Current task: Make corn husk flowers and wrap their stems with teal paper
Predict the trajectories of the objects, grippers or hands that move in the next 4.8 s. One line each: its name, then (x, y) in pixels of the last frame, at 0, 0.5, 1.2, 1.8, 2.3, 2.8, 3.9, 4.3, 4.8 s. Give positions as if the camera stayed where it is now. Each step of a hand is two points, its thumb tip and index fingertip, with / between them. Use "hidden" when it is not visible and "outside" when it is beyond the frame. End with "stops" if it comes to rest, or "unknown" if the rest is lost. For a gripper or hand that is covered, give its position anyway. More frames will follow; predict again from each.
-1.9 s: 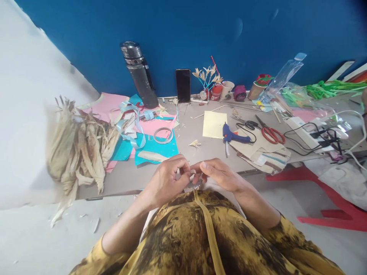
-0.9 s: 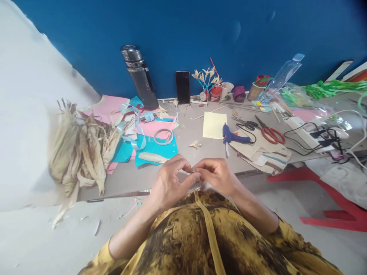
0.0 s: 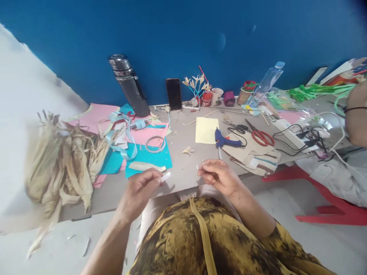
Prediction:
white tape backing strip: (166, 176) (158, 184) stops
small piece of adhesive tape: (197, 167) (208, 167) (210, 169) (208, 171) (205, 172) (203, 174) (186, 178) (195, 176) (195, 175)
left hand: (161, 178)/(160, 188) (159, 163)/(160, 161) (210, 168)/(207, 170) (205, 169)/(200, 171) (204, 169)/(188, 167) (201, 174)/(195, 167) (185, 177)/(181, 172) (195, 176)/(191, 173) (195, 175)/(194, 167)
right hand: (204, 167)/(202, 170) (214, 168)/(212, 170) (213, 165)/(210, 170) (212, 166)/(208, 172) (209, 168)/(206, 175) (208, 174)/(204, 181) (190, 172)/(188, 179) (199, 172)/(196, 178) (196, 170)/(195, 178)

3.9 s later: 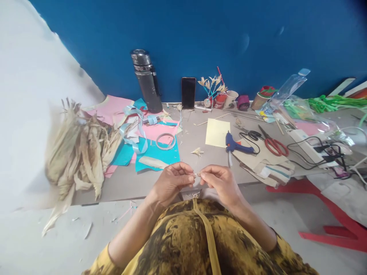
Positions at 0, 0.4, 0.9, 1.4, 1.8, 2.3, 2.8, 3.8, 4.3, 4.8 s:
small corn husk flower: (197, 152) (197, 152) (197, 152) (197, 152) (196, 150) (196, 154) (193, 155) (190, 157) stops
small piece of adhesive tape: (197, 179) (206, 177) (206, 176) (192, 178) (187, 167) (181, 155) (187, 157) stops
left hand: (197, 178)/(192, 172) (207, 178)/(202, 174) (207, 176)/(206, 168) (192, 177)/(191, 179) (174, 164)/(173, 167) (179, 155)/(181, 157) (183, 157)/(185, 158) (180, 157)/(183, 161) (184, 160)/(187, 161) (183, 161)/(187, 161)
right hand: (201, 173)/(199, 180) (210, 174)/(207, 179) (208, 172)/(206, 179) (197, 180)/(192, 179) (196, 153)/(193, 147) (195, 157)/(192, 157) (194, 157)/(190, 152) (192, 159)/(188, 154) stops

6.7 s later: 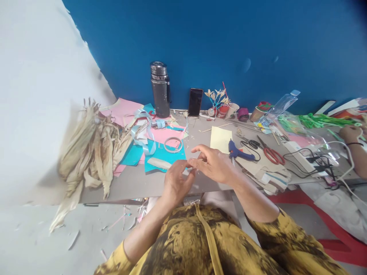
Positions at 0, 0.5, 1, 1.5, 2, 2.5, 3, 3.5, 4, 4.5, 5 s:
small corn husk flower: (193, 159) (187, 156) (190, 153) (188, 148) (195, 151) (199, 154) (206, 157) (208, 155) (216, 168) (213, 161) (209, 157)
left hand: (192, 169)/(194, 169) (189, 161)/(186, 163) (193, 159)/(188, 163) (190, 152)/(188, 158) (200, 156)/(194, 159) (202, 159)/(200, 167) (212, 164)/(209, 163) (213, 161)/(211, 164) (220, 175)/(219, 178) (217, 164)/(216, 169) (215, 161)/(212, 165)
right hand: (190, 160)/(191, 153) (196, 159)/(194, 158) (198, 158)/(196, 164) (195, 163)/(188, 152) (206, 158)/(203, 162) (205, 160)/(203, 161) (214, 161)/(212, 161) (218, 161)/(213, 159) (224, 171)/(217, 151) (218, 168)/(218, 154) (212, 162)/(209, 166)

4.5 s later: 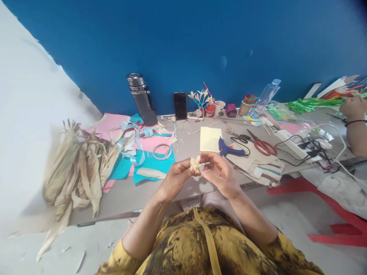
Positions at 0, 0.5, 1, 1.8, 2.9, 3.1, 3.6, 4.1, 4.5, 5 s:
small corn husk flower: (196, 164) (192, 161) (192, 159) (199, 161) (194, 160) (191, 158) (190, 163) (188, 166) (188, 162) (190, 156)
left hand: (199, 167)/(200, 173) (197, 164)/(196, 168) (194, 162)/(197, 164) (198, 166)/(197, 167) (197, 166)/(194, 164) (194, 162)/(192, 165) (195, 163)/(194, 169) (198, 171)/(192, 173) (189, 164)/(189, 175) (188, 158)/(188, 170)
right hand: (201, 171)/(201, 157) (195, 166)/(195, 169) (198, 163)/(198, 165) (199, 165)/(200, 167) (201, 163)/(200, 168) (198, 166)/(193, 165) (198, 163)/(197, 166) (195, 167)/(197, 169) (197, 165)/(196, 164) (198, 162)/(197, 162)

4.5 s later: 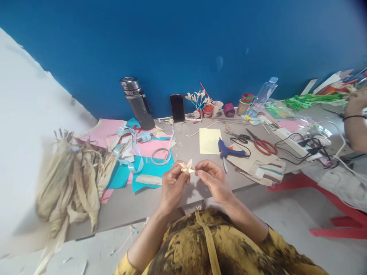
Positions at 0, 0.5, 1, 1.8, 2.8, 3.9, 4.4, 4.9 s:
small corn husk flower: (188, 168) (190, 162) (192, 165) (192, 166) (193, 170) (192, 171) (195, 177) (198, 179)
left hand: (190, 170)/(190, 182) (188, 164)/(189, 177) (191, 167)/(194, 173) (193, 169)/(196, 174) (194, 173)/(195, 174) (194, 175)/(189, 175) (197, 184)/(190, 183) (201, 185)/(194, 184)
right hand: (198, 172)/(197, 170) (199, 167)/(197, 168) (193, 172)/(197, 171) (202, 172)/(201, 174) (203, 173)/(199, 175) (198, 172)/(195, 170) (196, 178)/(198, 177) (199, 179)/(199, 179)

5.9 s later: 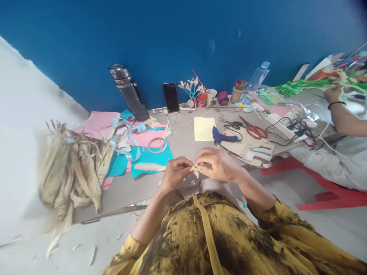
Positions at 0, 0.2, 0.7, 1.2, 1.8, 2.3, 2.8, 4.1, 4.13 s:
small corn husk flower: (196, 169) (197, 171) (198, 171) (197, 161) (196, 164) (191, 163) (179, 154) (161, 131) (163, 131)
left hand: (194, 167)/(193, 170) (194, 170)/(193, 172) (197, 172)/(195, 173) (191, 162)/(189, 155) (193, 163)/(193, 171) (191, 163)/(189, 169) (177, 156)/(177, 158) (160, 132)/(161, 134) (161, 132)/(161, 134)
right hand: (200, 166)/(197, 168) (200, 168)/(200, 172) (201, 169)/(202, 174) (199, 159)/(202, 165) (196, 161)/(198, 166) (192, 157)/(193, 163) (194, 161)/(194, 166) (178, 170)/(177, 174) (179, 170)/(178, 175)

